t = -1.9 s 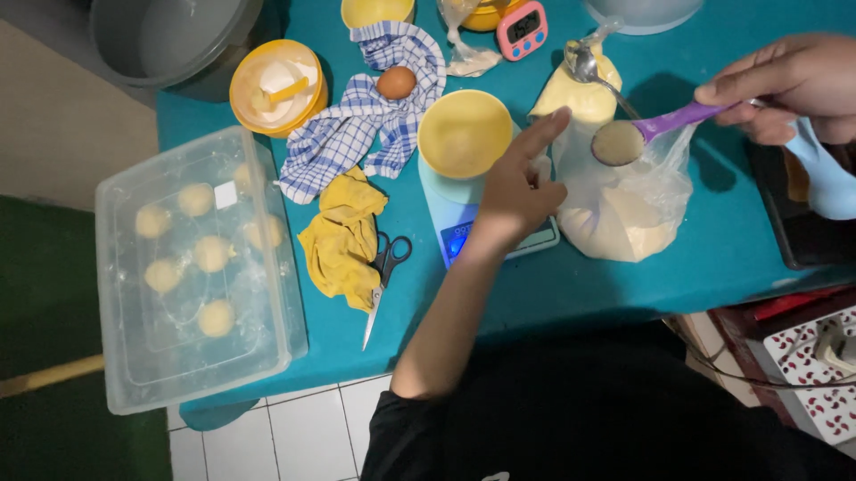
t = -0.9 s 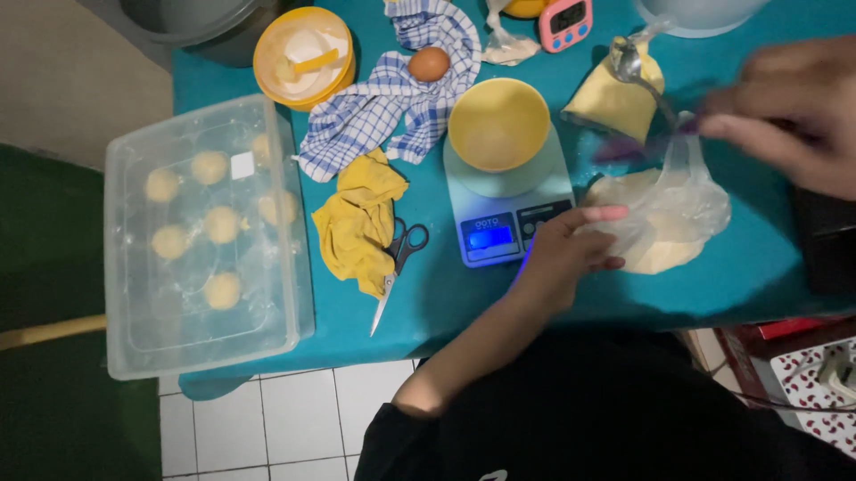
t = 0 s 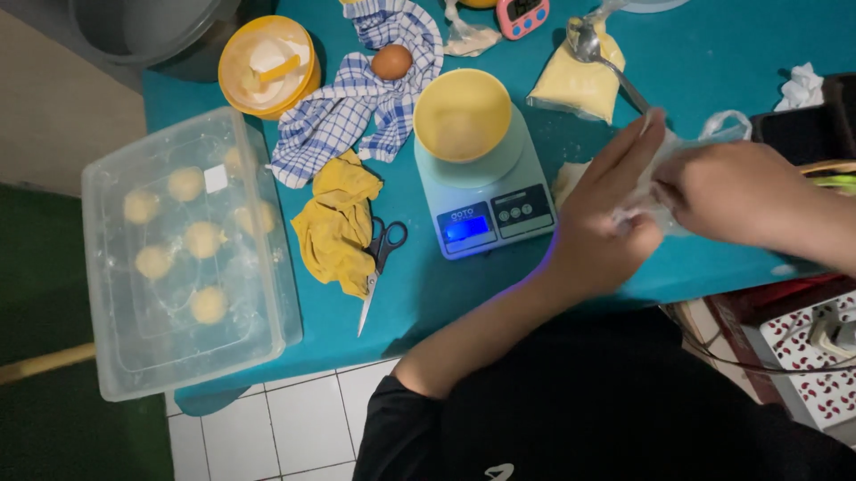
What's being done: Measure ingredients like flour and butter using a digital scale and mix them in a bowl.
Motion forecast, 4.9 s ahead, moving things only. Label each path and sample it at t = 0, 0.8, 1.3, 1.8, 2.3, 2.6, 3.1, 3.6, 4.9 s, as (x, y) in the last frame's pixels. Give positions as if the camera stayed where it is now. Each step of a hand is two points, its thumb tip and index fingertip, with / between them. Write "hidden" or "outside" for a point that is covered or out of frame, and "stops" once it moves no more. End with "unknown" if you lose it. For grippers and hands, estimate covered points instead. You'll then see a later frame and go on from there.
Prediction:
colorful measuring spoon set: (669, 175) (681, 136) (672, 134) (676, 121) (495, 79) (503, 105) (788, 136) (783, 206) (658, 119)
clear plastic bag of flour with handles: (642, 194) (645, 199) (633, 201) (614, 202) (621, 206) (620, 209) (625, 195) (650, 201) (599, 205)
left hand: (641, 213)/(654, 127) (589, 190)/(631, 93) (573, 197)/(609, 96) (552, 195)/(560, 110) (584, 247)/(598, 181) (572, 244)/(585, 176) (610, 205)/(618, 119) (659, 164)/(662, 67) (540, 213)/(536, 134)
right hand: (676, 201)/(670, 188) (695, 118)/(722, 145) (694, 115)/(706, 140) (695, 99)/(722, 126) (526, 69)/(530, 73) (543, 120)/(527, 100) (649, 194)/(647, 180) (690, 161)/(676, 166) (674, 96)/(699, 123)

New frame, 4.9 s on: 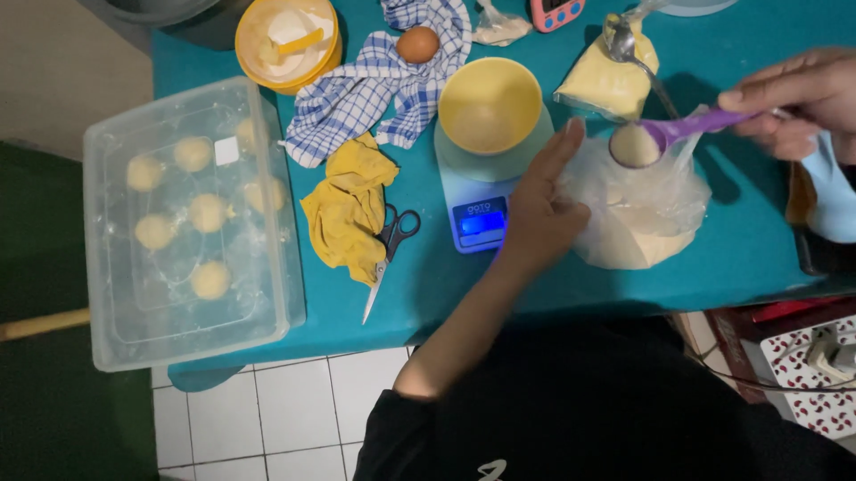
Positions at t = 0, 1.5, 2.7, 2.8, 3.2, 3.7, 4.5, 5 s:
colorful measuring spoon set: (702, 123) (566, 61) (557, 58) (555, 56) (572, 48) (689, 63) (702, 137) (510, 92)
clear plastic bag of flour with handles: (639, 207) (648, 208) (644, 204) (649, 204) (652, 208) (652, 209) (645, 207) (662, 210)
left hand: (574, 211)/(581, 127) (602, 238)/(606, 155) (581, 234)/(577, 170) (596, 245)/(603, 184) (601, 252)/(637, 208) (594, 236)/(601, 165) (586, 234)/(590, 156) (607, 255)/(625, 189)
right hand: (722, 101)/(745, 131) (587, 37)/(611, 73) (572, 32)/(599, 61) (575, 32)/(603, 59) (597, 23)/(618, 45) (724, 52)/(728, 79) (749, 154)/(747, 145) (526, 77)/(531, 72)

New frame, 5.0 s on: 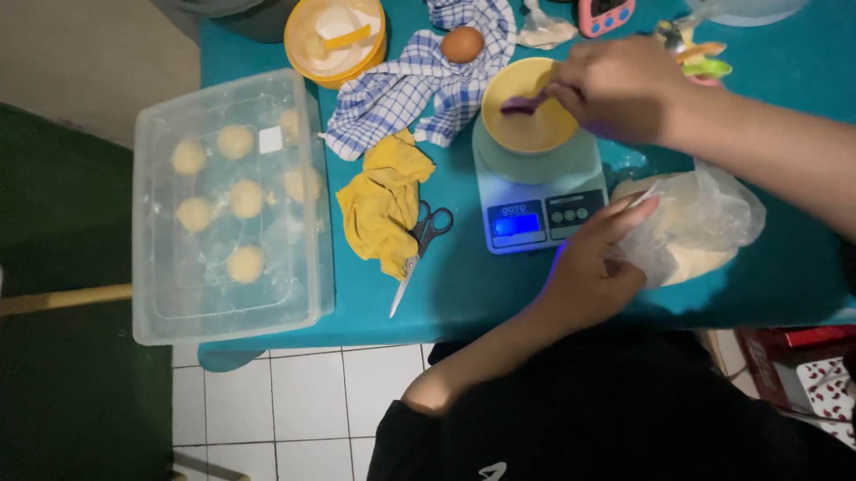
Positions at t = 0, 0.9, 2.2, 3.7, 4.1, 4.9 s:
colorful measuring spoon set: (538, 102) (589, 71) (593, 71) (590, 69) (608, 65) (715, 33)
clear plastic bag of flour with handles: (687, 223) (688, 222) (688, 220) (689, 221) (689, 221) (659, 218)
left hand: (630, 266)/(651, 201) (638, 265)/(664, 201) (640, 264)/(663, 196) (641, 263)/(667, 192) (641, 265)/(665, 193) (509, 165)/(489, 130)
right hand: (555, 88)/(560, 83) (615, 53)/(622, 66) (617, 51)/(631, 82) (613, 57)/(633, 71) (641, 47)/(643, 57) (766, 18)/(768, 64)

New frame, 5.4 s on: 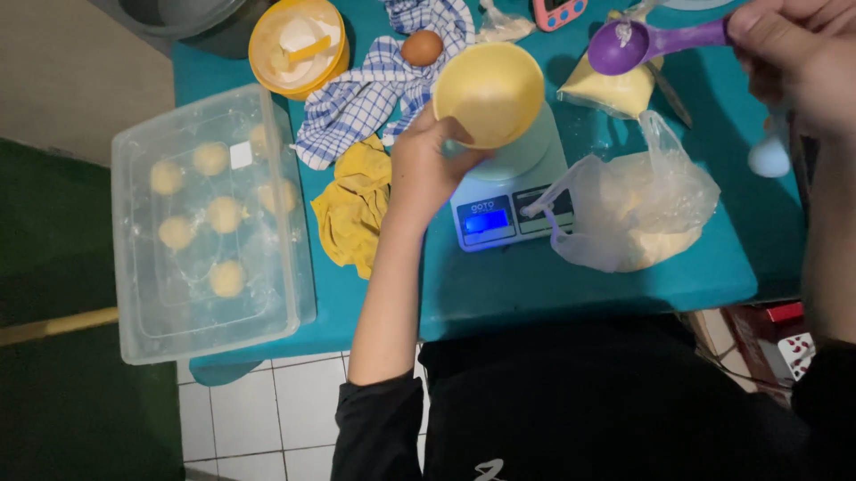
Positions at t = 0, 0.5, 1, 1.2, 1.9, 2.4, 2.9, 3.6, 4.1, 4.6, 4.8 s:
colorful measuring spoon set: (693, 36) (685, 45) (666, 51) (661, 55) (653, 64) (638, 57) (668, 31) (433, 85) (422, 143) stops
clear plastic bag of flour with handles: (638, 210) (638, 210) (638, 210) (638, 210) (638, 210) (638, 210) (638, 210) (638, 210) (673, 213) (713, 201) (696, 197)
yellow bowl: (488, 95) (505, 106) stops
left hand: (491, 158)/(470, 141) (499, 164)/(479, 148) (510, 182)/(467, 83) (510, 179)/(469, 85) (516, 177)/(481, 94) (539, 217)/(536, 146) (563, 241)/(581, 203) (576, 271)/(571, 256) (634, 270)/(641, 237) (741, 156)/(738, 169) (718, 114)/(733, 125)
right hand: (741, 12)/(738, 54) (731, 22)/(724, 55) (705, 34)/(709, 67) (699, 36)/(704, 70) (693, 44)/(696, 76) (684, 32)/(681, 61) (720, 3)/(715, 30) (446, 56)/(451, 41) (684, 157)/(679, 126) (761, 171)/(764, 106) (753, 159)/(749, 150)

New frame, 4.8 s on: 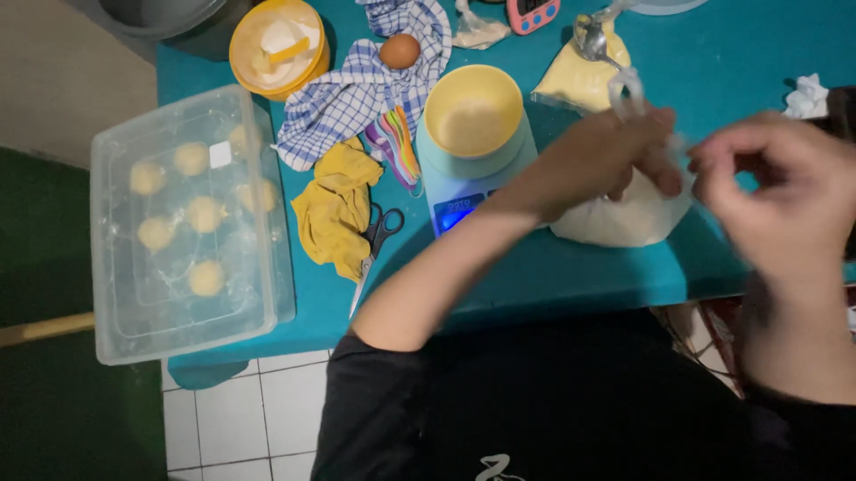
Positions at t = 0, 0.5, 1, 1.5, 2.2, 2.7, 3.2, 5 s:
clear plastic bag of flour with handles: (626, 203) (620, 205) (648, 208) (638, 205) (637, 209) (638, 203) (644, 219) (638, 214)
yellow bowl: (473, 112) (473, 112) (473, 112) (473, 112) (473, 112) (473, 112) (473, 112) outside
left hand: (668, 121)/(687, 132) (665, 146)/(651, 140) (639, 166)/(650, 159) (628, 279)/(614, 280) (644, 280)/(626, 273) (623, 264)/(621, 258) (661, 198)/(669, 196) (479, 172)/(411, 107)
right hand: (704, 165)/(700, 156) (669, 166)/(685, 165) (679, 142)/(658, 163) (694, 106)/(675, 127) (678, 122)/(663, 144) (733, 90)/(707, 117) (677, 155)/(639, 141) outside

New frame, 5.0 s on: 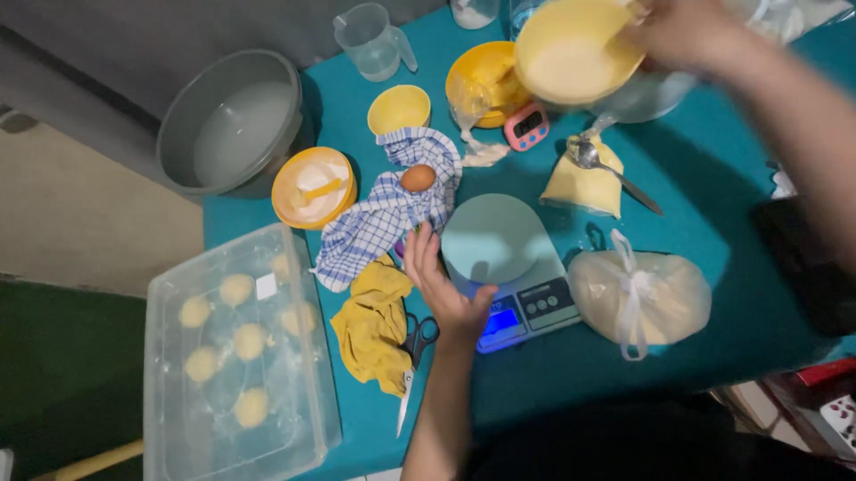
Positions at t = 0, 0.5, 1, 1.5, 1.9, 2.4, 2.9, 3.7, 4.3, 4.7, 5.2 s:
yellow bowl: (578, 51) (620, 91) (656, 125) (687, 154) (726, 161) stops
metal spoon: (618, 176) (618, 176) (618, 176) (618, 176) (626, 172) (630, 174) (597, 153) (451, 135) (436, 131) stops
small bag of yellow powder: (584, 178) (584, 178) (584, 178) (584, 178) (584, 178) (584, 178) (584, 178) (584, 178) (603, 183) (615, 217) (603, 211)
left hand: (500, 285)/(433, 235) (497, 280)/(433, 233) (482, 269)/(435, 233) (463, 255)/(430, 229) (454, 250)/(422, 226) (457, 249)/(426, 226) (442, 246)/(413, 233) (460, 252)/(430, 235) (493, 251)/(469, 231) (578, 184)/(585, 184) (591, 213)/(585, 195)

